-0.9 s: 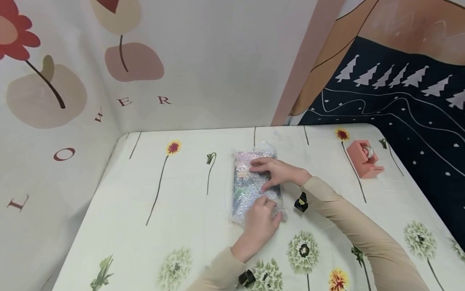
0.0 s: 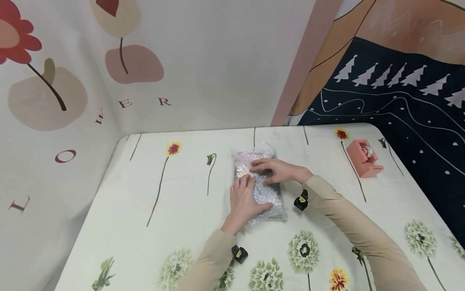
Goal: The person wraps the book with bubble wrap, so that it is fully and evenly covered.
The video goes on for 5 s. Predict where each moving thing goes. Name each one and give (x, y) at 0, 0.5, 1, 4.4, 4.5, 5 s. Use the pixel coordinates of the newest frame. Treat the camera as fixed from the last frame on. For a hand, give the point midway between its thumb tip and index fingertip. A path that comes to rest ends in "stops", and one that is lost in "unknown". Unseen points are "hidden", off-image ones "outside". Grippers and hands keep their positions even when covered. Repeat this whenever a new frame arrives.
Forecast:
right hand: (251, 177) (264, 164) (308, 154) (379, 164) (379, 166) (376, 171)

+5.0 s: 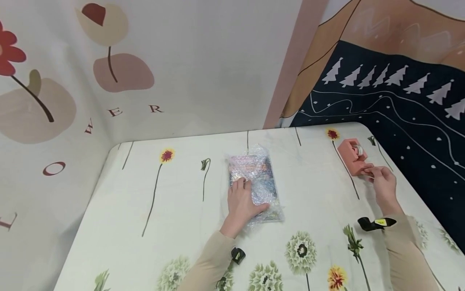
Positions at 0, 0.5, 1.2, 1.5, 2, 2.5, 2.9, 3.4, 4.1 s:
piece of clear tape: (365, 171) (363, 174) (360, 177) (359, 177) (359, 178) (355, 178) (345, 174) (316, 171) (277, 166)
right hand: (367, 168) (369, 173) (361, 176) (360, 175) (358, 177) (355, 177) (344, 170) (314, 166) (274, 165)

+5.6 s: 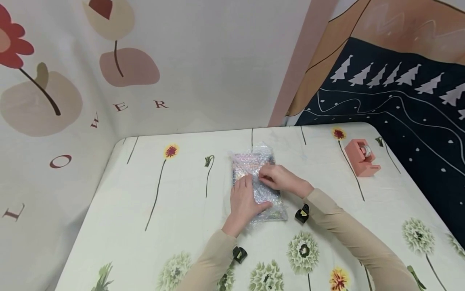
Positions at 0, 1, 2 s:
right hand: (254, 181) (258, 188) (264, 189)

